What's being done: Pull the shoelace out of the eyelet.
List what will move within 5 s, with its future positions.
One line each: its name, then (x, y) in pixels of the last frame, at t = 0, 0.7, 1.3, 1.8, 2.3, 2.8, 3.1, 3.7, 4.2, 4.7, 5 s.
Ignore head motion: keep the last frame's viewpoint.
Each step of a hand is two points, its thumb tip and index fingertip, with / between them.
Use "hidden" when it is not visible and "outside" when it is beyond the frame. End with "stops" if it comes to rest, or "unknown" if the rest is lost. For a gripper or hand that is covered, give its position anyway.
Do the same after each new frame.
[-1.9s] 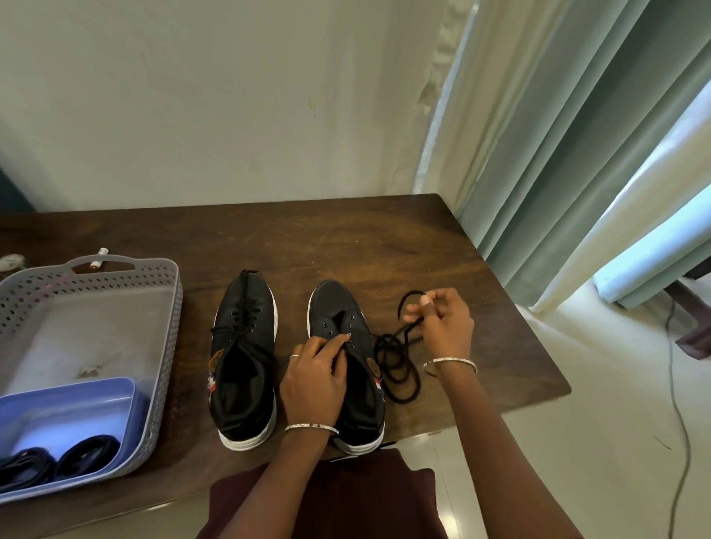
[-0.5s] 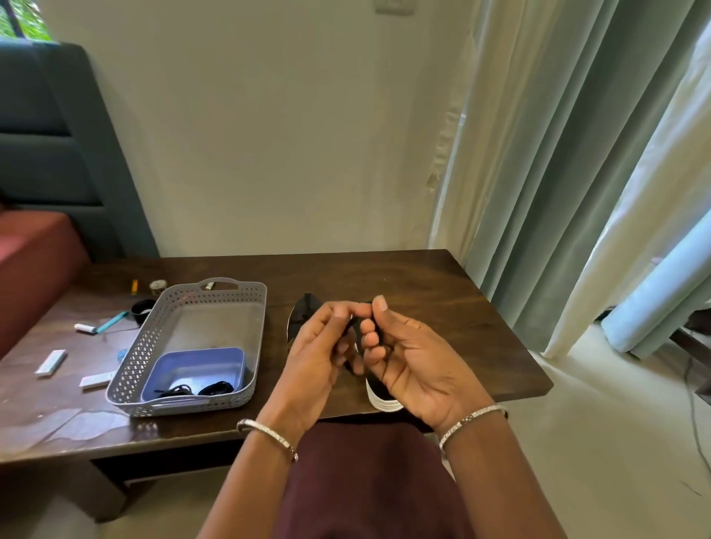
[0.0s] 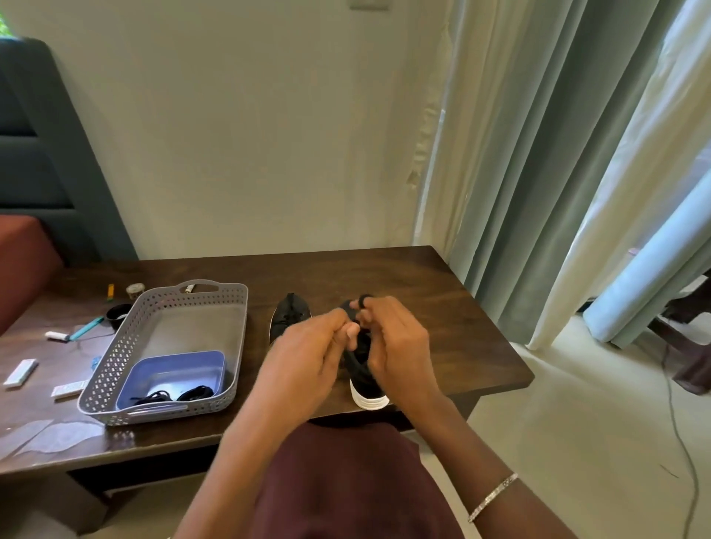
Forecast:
black shoelace: (359, 331) (374, 299) (351, 330) (376, 313) (361, 333) (382, 316) (357, 338) (368, 317) (355, 346) (375, 326) (344, 380)
left hand: (355, 325)/(350, 347) (376, 343)/(375, 365) (341, 293)/(342, 319) (365, 348)/(360, 371) (330, 288)/(330, 312) (372, 348)/(369, 373) (338, 310)/(324, 334) (333, 321)/(335, 345) (338, 314)/(333, 338) (371, 375)/(368, 398) (329, 354)/(320, 383)
right hand: (370, 314)/(360, 307) (379, 271)/(364, 271) (370, 308)/(357, 322) (384, 290)/(367, 293) (372, 316)/(360, 345) (387, 294)/(372, 300) (362, 338)/(354, 353) (374, 299)/(353, 299) (361, 348)/(347, 364) (382, 310)/(366, 302) (352, 377)/(343, 407)

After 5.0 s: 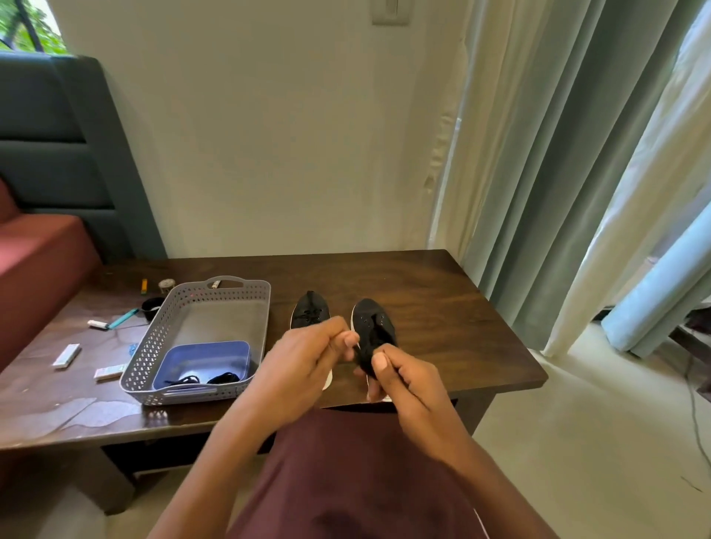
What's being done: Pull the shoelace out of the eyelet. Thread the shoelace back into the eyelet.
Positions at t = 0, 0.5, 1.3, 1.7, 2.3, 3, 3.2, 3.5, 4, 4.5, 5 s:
black shoelace: (369, 353) (350, 351) (242, 370) (222, 346) (223, 363) stops
black sneaker with white sole: (375, 339) (375, 339) (375, 339) (375, 339) (375, 339) (375, 339) (375, 339) (374, 335) (406, 327) (392, 303) (392, 303)
black sneaker with white sole: (310, 315) (310, 315) (310, 315) (310, 315) (310, 315) (310, 315) (310, 315) (312, 332) (324, 345) stops
black shoelace: (310, 311) (310, 311) (310, 311) (310, 311) (310, 311) (310, 311) (310, 311) (310, 311) (310, 311) (310, 311) (341, 324)
left hand: (356, 330)/(346, 357) (356, 384)/(356, 394) (225, 356)/(237, 347) (206, 339)/(208, 341) (212, 353)/(207, 355) (209, 335)/(208, 344) (264, 327)/(263, 332) (330, 370)/(318, 347) (341, 377)/(338, 367) (356, 378)/(340, 360) (353, 377)/(328, 359)
right hand: (375, 352)/(366, 381) (353, 356)/(339, 354) (243, 344)/(229, 367) (217, 332)/(219, 332) (223, 351)/(230, 353) (287, 314)/(285, 313) (343, 332)/(343, 327) (365, 378)/(377, 362) (409, 367)/(421, 371) (342, 333)/(336, 326) (370, 325)/(367, 321)

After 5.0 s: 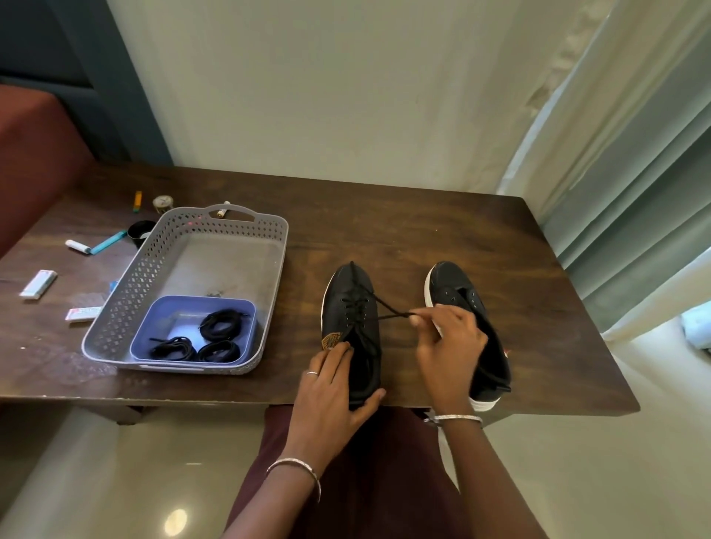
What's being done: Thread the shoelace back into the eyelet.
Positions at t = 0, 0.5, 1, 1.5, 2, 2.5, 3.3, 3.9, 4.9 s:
black shoelace: (374, 307) (387, 332) (357, 320) (364, 319) (355, 309) (354, 308) (355, 310) (384, 315) (351, 318)
left hand: (382, 388)/(351, 351) (378, 379)/(361, 353) (356, 327)/(358, 318) (358, 326)/(354, 318) (320, 312)/(325, 315) (356, 319)/(358, 311) (343, 316)/(345, 320) stops
right hand: (416, 319)/(413, 315) (452, 334)/(446, 336) (361, 325)/(370, 330) (386, 246)/(374, 262) (370, 311)/(369, 307) (362, 320)/(365, 321) (355, 323)/(356, 313) (431, 280)/(437, 307) (356, 339)/(365, 327)

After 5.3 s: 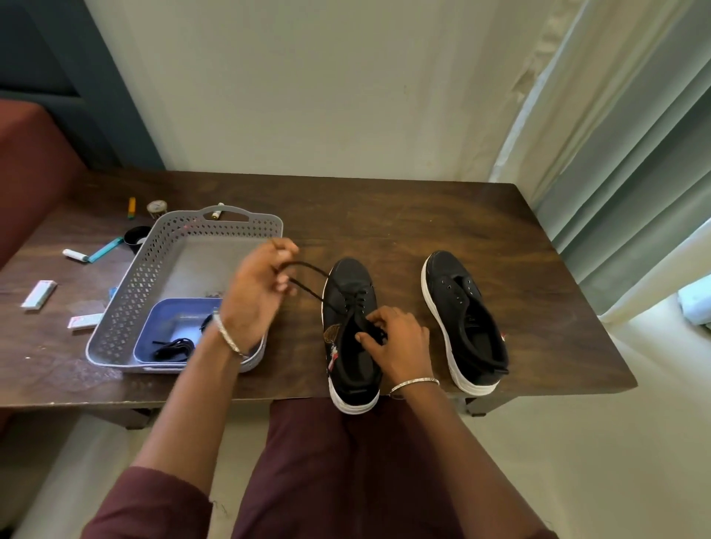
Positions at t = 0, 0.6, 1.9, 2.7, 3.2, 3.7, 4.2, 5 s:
black shoelace: (327, 293) (338, 316) (350, 298) (351, 296) (369, 308) (357, 301) (378, 310) (357, 302)
left hand: (289, 256)/(296, 254) (327, 351)/(313, 349) (337, 312)/(338, 323) stops
right hand: (359, 332)/(368, 320) (366, 311)/(359, 307) (359, 315)/(352, 306) (357, 312)/(352, 305) (388, 302)/(396, 287) (365, 295)/(366, 300) (410, 312)/(416, 306) (370, 306)/(367, 306)

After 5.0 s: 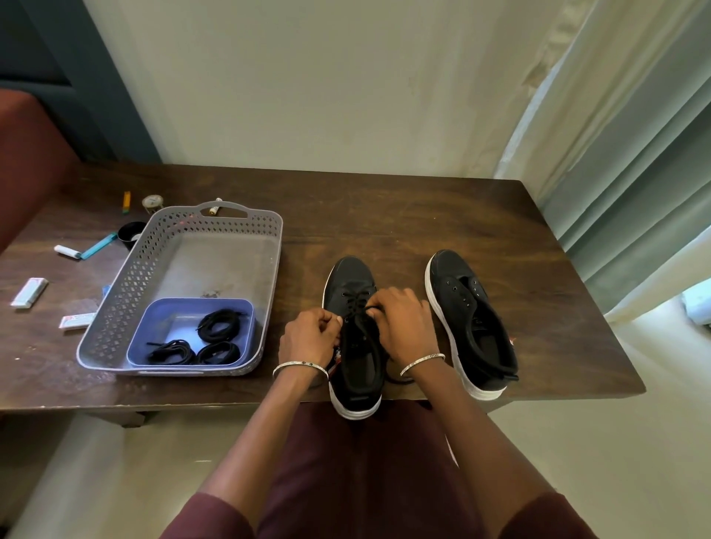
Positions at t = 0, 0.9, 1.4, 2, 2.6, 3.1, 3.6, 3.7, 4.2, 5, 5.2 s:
left hand: (338, 315)/(340, 326) (358, 313)/(356, 312) (342, 315)/(351, 300) (322, 313)/(327, 312) (334, 297)/(338, 298) (365, 325)/(364, 320) (313, 311)/(316, 315) (330, 309)/(322, 295) (325, 305)/(325, 308) (321, 307)/(323, 313) (335, 305)/(337, 292)
right hand: (372, 309)/(370, 308) (379, 331)/(384, 334) stops

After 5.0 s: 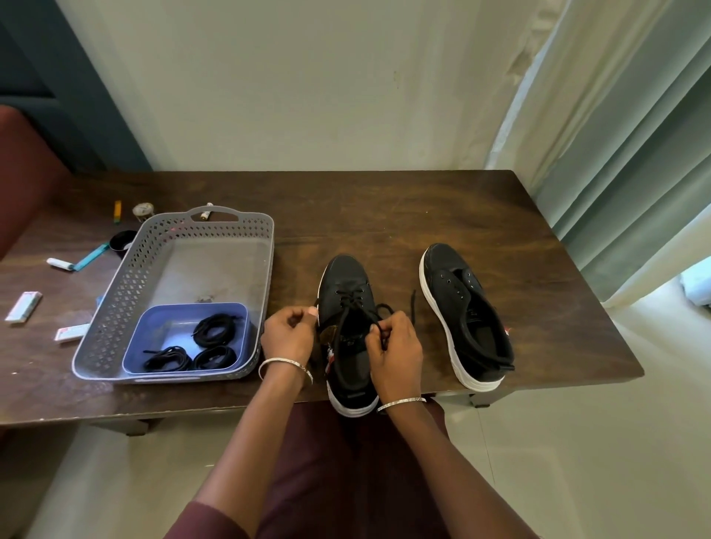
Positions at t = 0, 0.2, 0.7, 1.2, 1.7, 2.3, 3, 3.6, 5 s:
left hand: (314, 307)/(317, 313) (329, 304)/(329, 291) (336, 296)/(336, 296) (354, 314)/(354, 304) (351, 305)/(344, 297) (339, 294)/(338, 295) (354, 313)/(351, 307) stops

